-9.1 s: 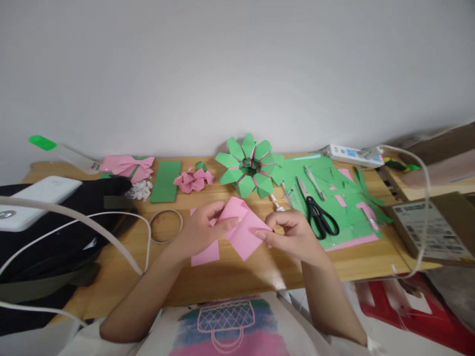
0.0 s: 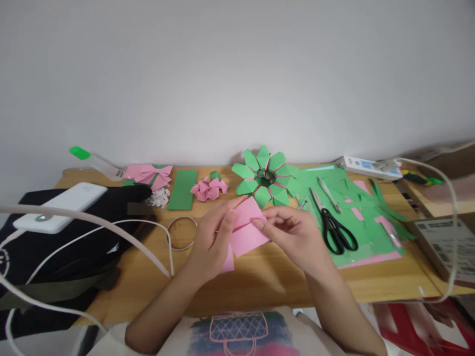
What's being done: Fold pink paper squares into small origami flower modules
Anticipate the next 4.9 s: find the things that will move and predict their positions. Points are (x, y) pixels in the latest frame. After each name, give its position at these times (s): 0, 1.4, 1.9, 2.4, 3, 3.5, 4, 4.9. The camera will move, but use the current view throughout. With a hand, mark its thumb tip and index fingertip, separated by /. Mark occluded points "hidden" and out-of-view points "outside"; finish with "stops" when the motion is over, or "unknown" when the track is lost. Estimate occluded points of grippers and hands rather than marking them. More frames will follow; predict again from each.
pink origami paper: (246, 226) (248, 241) (245, 227) (250, 238) (251, 237) (250, 235) (249, 235) (254, 247)
left hand: (237, 212)/(250, 199) (245, 220)/(249, 216) (243, 215)/(243, 203) (249, 223)/(248, 212) (246, 223)/(251, 215) (247, 218)/(252, 213) (245, 221)/(246, 216) (252, 235)/(251, 228)
right hand: (252, 224)/(253, 223) (254, 227)/(257, 232) (251, 233)/(256, 231) (262, 226)/(262, 232) (262, 226)/(266, 231) (262, 220)/(264, 219) (260, 220)/(262, 220) (263, 238)/(264, 243)

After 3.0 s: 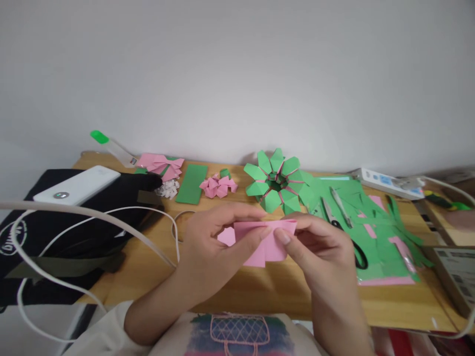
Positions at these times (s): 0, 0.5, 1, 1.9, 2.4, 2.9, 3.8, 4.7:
pink origami paper: (263, 242) (262, 240) (258, 239) (261, 251) (252, 257) (255, 266) (233, 226) (238, 226)
left hand: (260, 227)/(267, 220) (260, 222)/(267, 218) (255, 223)/(256, 219) (260, 239)/(258, 231) (252, 236)/(255, 244) (253, 242)/(254, 251) (228, 206)/(229, 211) (236, 224)/(236, 224)
right hand: (276, 232)/(280, 237) (276, 225)/(278, 225) (271, 225)/(273, 225) (272, 244)/(271, 249) (253, 244)/(255, 250) (259, 250)/(258, 259) (262, 231)/(261, 242) (241, 224)/(242, 223)

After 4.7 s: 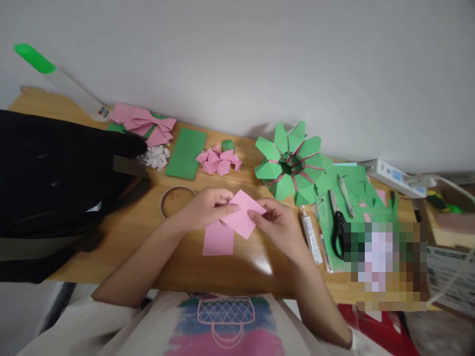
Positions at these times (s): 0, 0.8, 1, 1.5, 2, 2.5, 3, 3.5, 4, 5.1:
pink origami paper: (243, 214) (248, 217) (246, 218) (251, 215) (253, 223) (257, 237) (257, 218) stops
left hand: (242, 212)/(240, 211) (244, 211)/(246, 210) (243, 211)/(245, 213) (248, 223)/(250, 206) (249, 236)/(253, 216) (253, 243)/(247, 242) (247, 225)/(251, 202) (250, 228)/(250, 216) (247, 221)/(250, 216) (252, 230)/(247, 221)
right hand: (247, 212)/(247, 210) (248, 211)/(247, 211) (253, 213)/(252, 215) (260, 218)/(260, 208) (253, 232)/(256, 218) (266, 227)/(262, 216) (264, 226)/(259, 216) (264, 228)/(263, 219) (259, 224)/(253, 222) (260, 225)/(255, 223)

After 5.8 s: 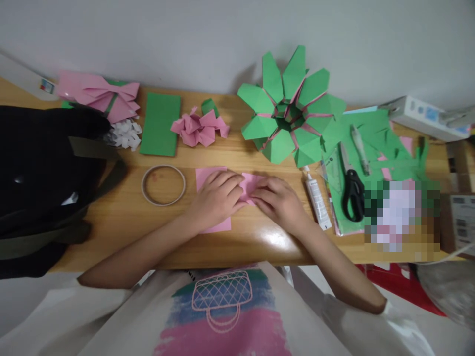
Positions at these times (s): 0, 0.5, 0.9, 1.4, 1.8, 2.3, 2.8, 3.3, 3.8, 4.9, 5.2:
left hand: (247, 200)/(241, 195) (230, 207)/(238, 202) (225, 207)/(238, 202) (231, 215)/(237, 200) (228, 214)/(235, 200) (229, 217)/(233, 203) (229, 214)/(233, 202) (231, 215)/(236, 203) (227, 210)/(237, 202) (231, 221)/(235, 203) (234, 220)/(236, 203)
right hand: (252, 198)/(249, 198) (249, 196)/(248, 197) (245, 190)/(248, 194) (243, 188)/(245, 192) (242, 187)/(244, 190) (242, 186)/(244, 190) (243, 186)/(246, 191) (242, 185)/(245, 190) (245, 220)/(239, 202) (249, 211)/(253, 190) (266, 208)/(257, 193)

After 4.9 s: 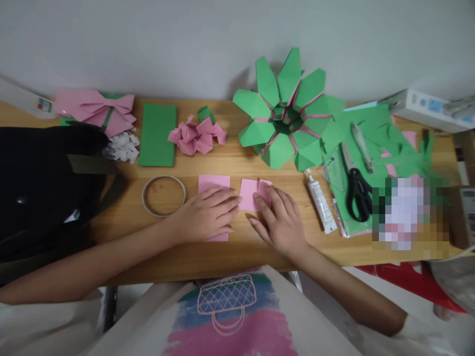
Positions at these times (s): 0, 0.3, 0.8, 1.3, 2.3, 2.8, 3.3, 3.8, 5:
left hand: (234, 228)/(237, 210) (237, 227)/(238, 209) (232, 224)/(236, 211) (235, 223)/(239, 208) (230, 225)/(238, 210) (228, 221)/(235, 212) (229, 232)/(237, 211) (230, 233)/(240, 208) (238, 237)/(245, 207)
right hand: (251, 217)/(254, 196) (269, 213)/(259, 198) (265, 205)/(263, 206) (259, 192)/(263, 196) stops

